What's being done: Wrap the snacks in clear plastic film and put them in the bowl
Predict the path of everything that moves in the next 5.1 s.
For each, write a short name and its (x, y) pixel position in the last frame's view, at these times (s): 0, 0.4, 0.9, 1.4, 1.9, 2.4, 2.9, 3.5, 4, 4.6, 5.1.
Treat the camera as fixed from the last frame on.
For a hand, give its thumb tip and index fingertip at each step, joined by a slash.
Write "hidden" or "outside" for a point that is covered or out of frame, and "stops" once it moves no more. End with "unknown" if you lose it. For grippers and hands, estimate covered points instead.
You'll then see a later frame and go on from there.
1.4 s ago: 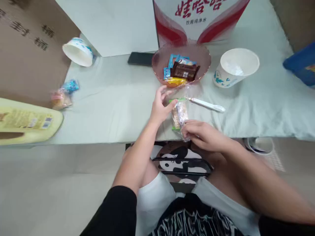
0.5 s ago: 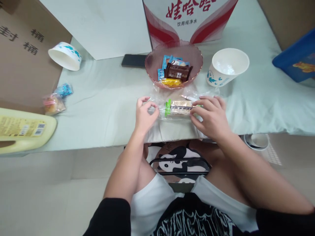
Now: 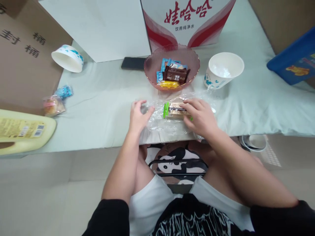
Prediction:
green-edged cracker packets: (176, 110) (177, 113) (180, 107) (207, 74) (154, 71) stops
clear plastic film: (167, 123) (168, 125) (168, 121) (172, 118) (170, 114) (170, 115) (175, 114) (169, 118) (169, 118) (173, 112) (170, 119)
left hand: (153, 108)/(147, 105) (163, 106)/(160, 110) (148, 99)/(147, 104) (151, 101)/(151, 105) (150, 101)/(150, 106) (147, 98)/(146, 102) (163, 138)/(166, 133) (145, 116)/(144, 119) (148, 118)/(146, 122) (151, 118)/(151, 119) (148, 108)/(147, 113)
right hand: (185, 114)/(179, 107) (180, 118)/(176, 103) (186, 114)/(179, 101) (192, 92)/(195, 84) (150, 65)/(157, 66) (189, 126)/(185, 121) (191, 124)/(190, 125) (192, 130)/(193, 119) (193, 131)/(207, 135) (201, 108)/(200, 108) (196, 115)/(199, 112)

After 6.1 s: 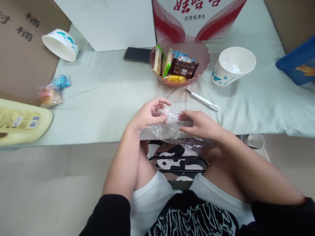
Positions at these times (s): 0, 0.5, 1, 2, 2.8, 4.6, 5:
clear plastic film: (173, 126) (177, 106) (183, 115) (181, 110) (184, 107) hidden (238, 67)
left hand: (170, 119)/(170, 105) (170, 102)/(170, 102) (162, 98)/(165, 103) (164, 100)/(163, 101) (184, 112)/(180, 101) unknown
right hand: (180, 129)/(179, 121) (180, 107)/(184, 104) (196, 101)/(195, 105) (196, 101)/(194, 102) (185, 112)/(187, 112) (187, 101)/(192, 107) (184, 103)/(184, 108)

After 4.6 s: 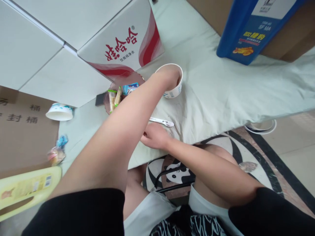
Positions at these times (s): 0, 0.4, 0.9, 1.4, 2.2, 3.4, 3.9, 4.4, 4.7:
pink snack packet with barcode: (56, 156) (56, 156) (56, 156) (76, 153) (130, 143) (120, 132) (122, 132) (111, 135) (121, 137)
clear plastic film: (58, 157) (58, 157) (58, 157) (77, 153) (131, 142) (121, 132) (123, 132) (111, 135) (122, 136)
white utility knife: (161, 121) (161, 121) (161, 121) (161, 121) (161, 121) (143, 130) (126, 138) (130, 144) (148, 126)
right hand: (138, 133)/(144, 137) (138, 135)/(141, 138) (134, 151)/(137, 155) (134, 151)/(138, 155) (136, 143)/(135, 131) (149, 132)/(151, 133) (133, 140)/(140, 144) (140, 142)/(149, 146) (155, 127)/(157, 123)

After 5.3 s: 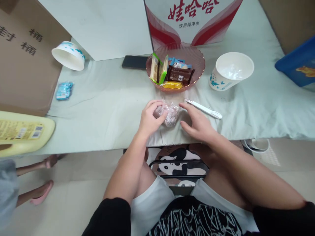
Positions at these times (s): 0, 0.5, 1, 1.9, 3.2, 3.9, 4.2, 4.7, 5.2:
pink snack packet with barcode: (167, 113) (174, 119) (171, 110) (169, 117) (183, 114) (181, 75) stops
clear plastic film: (169, 114) (174, 118) (177, 110) (164, 120) (164, 122) (164, 122) (165, 120) (172, 131) (177, 123)
left hand: (167, 112)/(165, 107) (171, 119)/(168, 117) (144, 112)/(145, 106) (145, 128)/(142, 130) (151, 103)/(147, 108) (153, 103)/(151, 108) (154, 114)/(151, 107) (151, 111)/(151, 111) (147, 105)/(143, 106)
right hand: (182, 122)/(176, 105) (184, 116)/(182, 116) (213, 107)/(205, 106) (189, 132)/(183, 130) (176, 126)/(178, 105) (178, 92)/(176, 73) (188, 109)/(195, 93) (181, 114)/(184, 113) (204, 101)/(209, 94)

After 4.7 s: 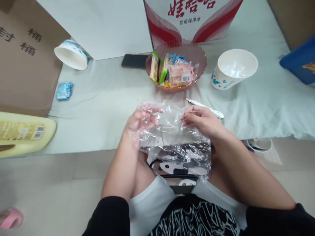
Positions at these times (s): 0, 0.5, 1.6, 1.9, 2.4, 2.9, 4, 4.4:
clear plastic film: (172, 131) (178, 123) (171, 121) (176, 121) (182, 121) (173, 122) (175, 123) (174, 126)
left hand: (151, 111)/(151, 111) (147, 104)/(143, 105) (141, 101)/(136, 102) (136, 103)/(131, 107) (141, 116)/(138, 116) (144, 113)/(134, 110) (165, 109)/(150, 98) (171, 113)/(162, 107)
right hand: (181, 113)/(184, 113) (205, 100)/(210, 93) (198, 102)/(205, 99) (203, 104)/(207, 102) (210, 101)/(216, 102) (199, 113)/(200, 98) (176, 118)/(179, 118) (174, 121)/(177, 121)

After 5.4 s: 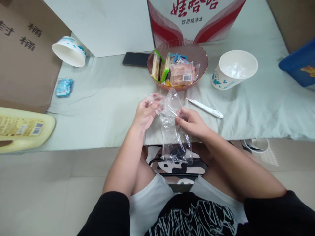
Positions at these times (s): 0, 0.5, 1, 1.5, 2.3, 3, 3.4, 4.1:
clear plastic film: (173, 126) (174, 125) (172, 124) (172, 121) (179, 107) (186, 97) (171, 108) (181, 112)
left hand: (161, 102)/(156, 102) (172, 114)/(171, 110) (168, 113)/(165, 107) (167, 112)/(162, 107) (169, 106)/(168, 101) (169, 103)/(164, 102) (177, 108)/(175, 110) (183, 111)/(179, 109)
right hand: (174, 120)/(177, 120) (175, 115)/(181, 114) (180, 109)/(180, 108) (180, 113)/(183, 104) (192, 105)/(192, 100) (198, 104)/(201, 103) (179, 118)/(180, 110) (181, 114)/(180, 110)

